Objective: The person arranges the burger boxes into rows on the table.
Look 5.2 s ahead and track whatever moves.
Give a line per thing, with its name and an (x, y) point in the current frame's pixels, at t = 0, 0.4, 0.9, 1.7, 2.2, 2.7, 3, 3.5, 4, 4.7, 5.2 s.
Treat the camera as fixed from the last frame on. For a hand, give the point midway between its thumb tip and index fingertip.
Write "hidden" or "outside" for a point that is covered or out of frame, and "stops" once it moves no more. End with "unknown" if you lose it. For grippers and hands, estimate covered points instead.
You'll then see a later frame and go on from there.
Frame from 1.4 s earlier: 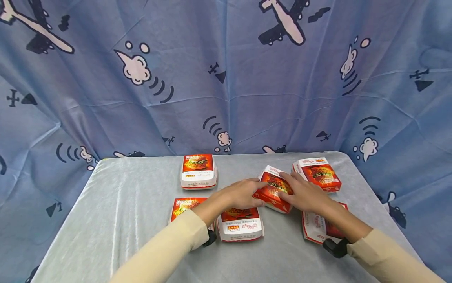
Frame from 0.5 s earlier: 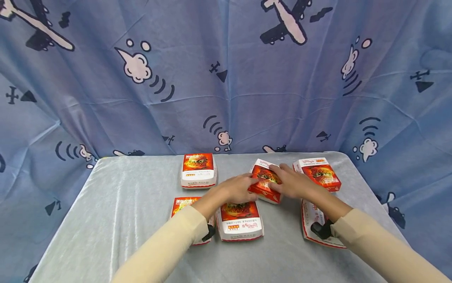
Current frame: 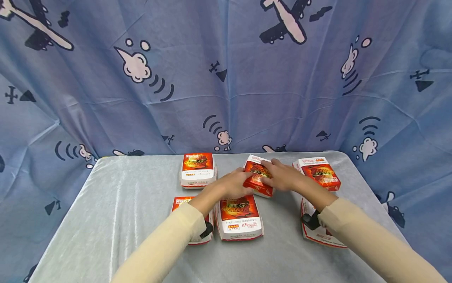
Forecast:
red and white burger box: (260, 176) (255, 173) (251, 171) (248, 171) (247, 171) (246, 170) (246, 169) stops
left hand: (261, 181) (258, 179) (256, 178) (254, 176) (252, 176) (248, 170) (249, 172) (250, 174) (249, 170) (248, 173) (245, 167)
right hand: (267, 170) (262, 168) (262, 165) (262, 165) (259, 165) (259, 165) (259, 165) (260, 168) (262, 166) (257, 166) (256, 166)

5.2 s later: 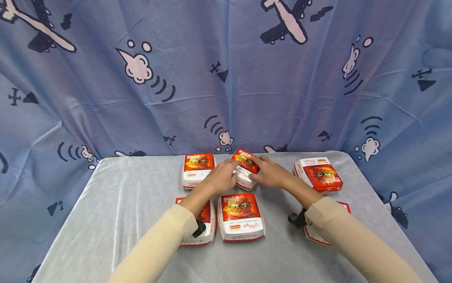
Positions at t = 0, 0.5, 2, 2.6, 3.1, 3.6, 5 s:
red and white burger box: (319, 175) (319, 175) (319, 175) (319, 175) (317, 176) (317, 175) (293, 173)
left hand: (247, 168) (245, 171) (244, 172) (252, 161) (268, 161) (281, 166) (290, 181)
right hand: (257, 167) (260, 165) (257, 166) (285, 153) (320, 157) (327, 162) (301, 163)

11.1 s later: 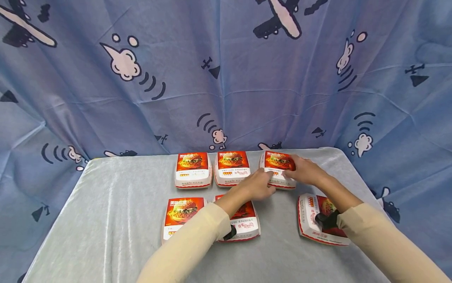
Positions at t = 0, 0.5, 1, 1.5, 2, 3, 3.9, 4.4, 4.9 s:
red and white burger box: (323, 219) (323, 219) (323, 219) (323, 219) (323, 219) (323, 219) (312, 214) (304, 211) (300, 211)
left hand: (281, 180) (281, 181) (281, 181) (280, 180) (282, 177) (307, 206) (310, 220) (309, 220) (306, 225)
right hand: (293, 164) (291, 163) (289, 161) (288, 161) (297, 162) (336, 191) (318, 192) (309, 189) (304, 188)

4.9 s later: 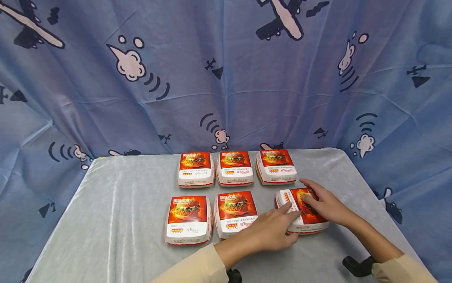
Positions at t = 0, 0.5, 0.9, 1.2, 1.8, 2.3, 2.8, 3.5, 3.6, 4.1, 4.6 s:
red and white burger box: (302, 210) (298, 209) (297, 210) (296, 210) (293, 209) (293, 208) (293, 209) (295, 211) (294, 210) stops
left hand: (308, 224) (305, 223) (301, 220) (301, 218) (296, 212) (294, 212) (294, 211) (296, 216) (296, 215) stops

